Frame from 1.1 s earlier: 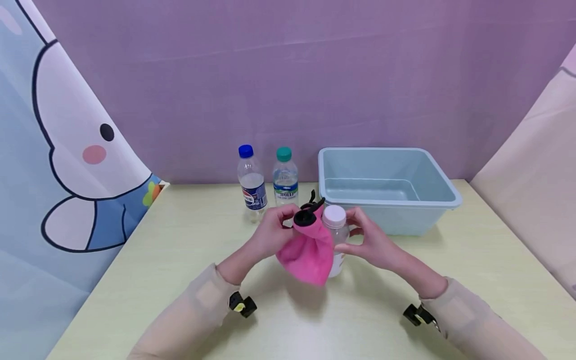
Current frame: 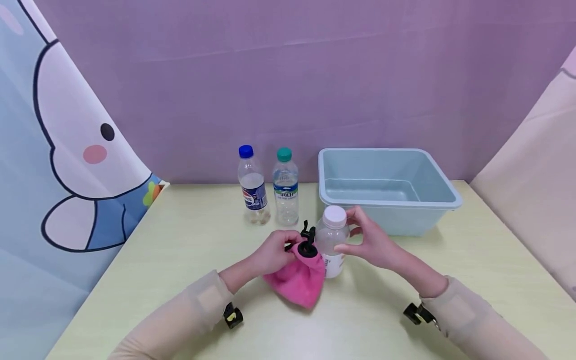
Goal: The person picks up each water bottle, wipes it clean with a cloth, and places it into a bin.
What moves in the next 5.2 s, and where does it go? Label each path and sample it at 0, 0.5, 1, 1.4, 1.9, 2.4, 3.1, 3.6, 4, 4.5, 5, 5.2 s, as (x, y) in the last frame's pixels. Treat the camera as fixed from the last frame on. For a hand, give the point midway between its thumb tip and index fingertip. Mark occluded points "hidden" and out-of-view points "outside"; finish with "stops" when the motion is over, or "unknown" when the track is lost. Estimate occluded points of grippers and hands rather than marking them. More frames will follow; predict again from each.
pink cloth with black trim: (300, 275) (304, 263) (308, 249) (301, 254) (289, 258) (288, 257) (285, 257) (284, 257) (282, 254) (273, 252) (267, 249) (264, 246)
white-capped clear bottle: (332, 242) (334, 243) (336, 243) (333, 243) (337, 248) (367, 222) (414, 149) (416, 159) (408, 175) (404, 182) stops
left hand: (300, 254) (301, 242) (302, 228) (295, 233) (283, 239) (283, 239) (280, 239) (277, 238) (275, 236) (266, 236) (258, 235) (255, 231)
right hand: (336, 234) (336, 234) (336, 235) (333, 232) (343, 238) (375, 210) (430, 138) (426, 147) (414, 166) (407, 175) stops

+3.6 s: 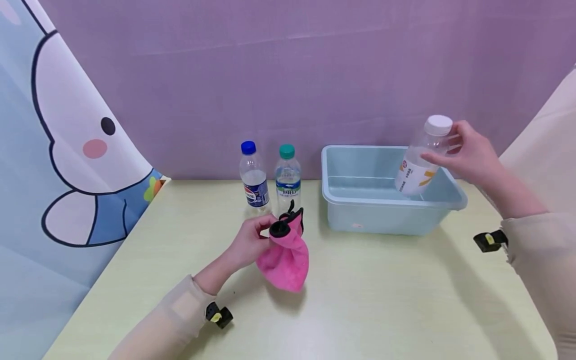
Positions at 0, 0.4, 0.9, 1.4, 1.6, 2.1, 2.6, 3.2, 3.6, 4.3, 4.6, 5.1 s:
pink cloth with black trim: (285, 255) (284, 252) (274, 250) (268, 247) (266, 244) (255, 242) (254, 240) (244, 243) (239, 244) (227, 248) stops
white-capped clear bottle: (422, 158) (413, 174) (409, 180) stops
left hand: (279, 236) (276, 234) (267, 234) (260, 232) (256, 229) (244, 227) (244, 225) (234, 228) (229, 230) (217, 235) stops
right hand: (432, 145) (419, 164) (411, 174) (412, 173) (414, 171) (425, 159) (394, 173) (347, 194) (326, 194) (296, 166) (288, 163) (284, 169)

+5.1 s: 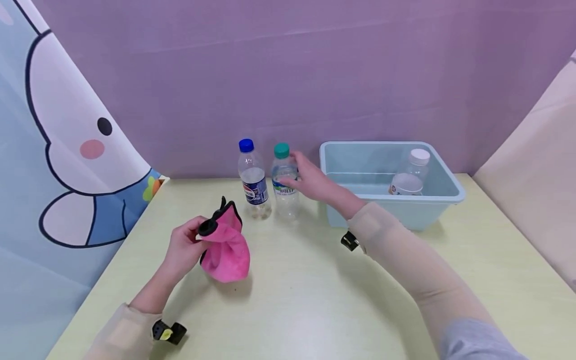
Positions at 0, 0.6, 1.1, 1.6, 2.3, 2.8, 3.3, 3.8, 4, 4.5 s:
pink cloth with black trim: (225, 246) (238, 240) (262, 241) (277, 239) (309, 238) (316, 243) (312, 250) (305, 272) (309, 259) (313, 242)
green-capped clear bottle: (285, 182) (300, 191) (330, 217) (338, 232) (339, 232) (343, 231) (340, 233) (336, 233) (338, 233) (343, 232)
left hand: (214, 234) (227, 227) (251, 226) (268, 223) (304, 216) (314, 217) (308, 228) (303, 249) (305, 236) (306, 219)
right hand: (282, 166) (300, 173) (331, 202) (340, 219) stops

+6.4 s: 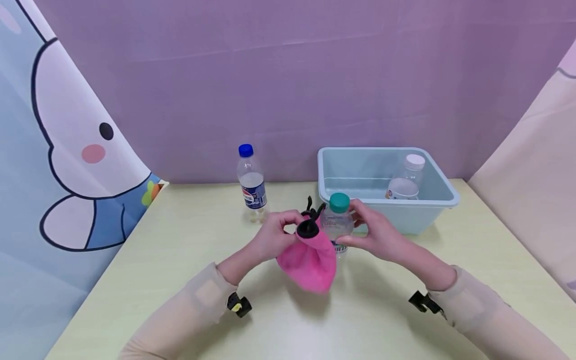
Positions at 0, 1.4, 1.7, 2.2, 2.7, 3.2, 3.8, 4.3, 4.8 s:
pink cloth with black trim: (309, 257) (282, 260) (280, 257) (279, 257) (279, 254) (290, 244) (309, 246) (301, 274) (304, 268)
left hand: (305, 234) (276, 240) (273, 238) (270, 237) (270, 234) (281, 223) (306, 223) (303, 251) (303, 244)
right hand: (336, 226) (332, 227) (332, 220) (330, 216) (334, 220) (336, 224) stops

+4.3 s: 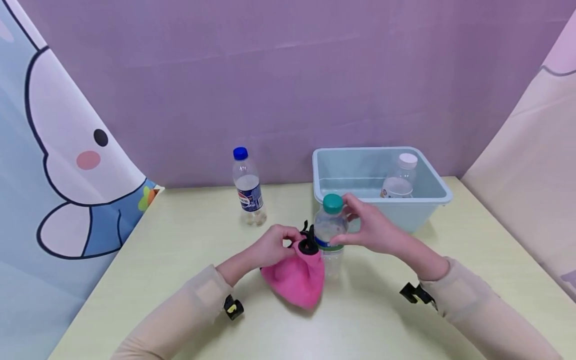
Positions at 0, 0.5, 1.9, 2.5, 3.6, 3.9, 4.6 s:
pink cloth with black trim: (298, 274) (301, 268) (298, 279) (304, 262) (288, 246) (285, 249) (277, 249)
left hand: (300, 251) (299, 245) (299, 254) (301, 237) (280, 227) (276, 230) (268, 230)

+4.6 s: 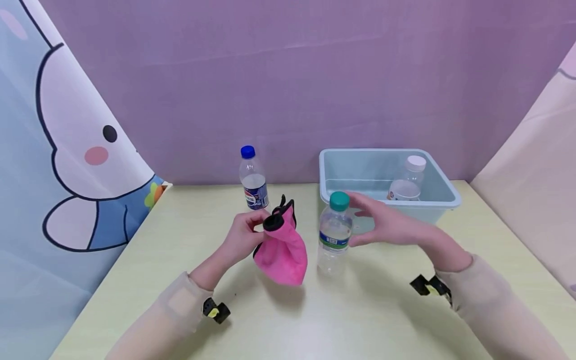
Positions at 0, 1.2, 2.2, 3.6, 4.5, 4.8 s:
pink cloth with black trim: (282, 248) (299, 247) (302, 276) (309, 259) (309, 264) (312, 249)
left hand: (274, 229) (293, 225) (303, 252) (306, 236) (305, 240) (305, 227)

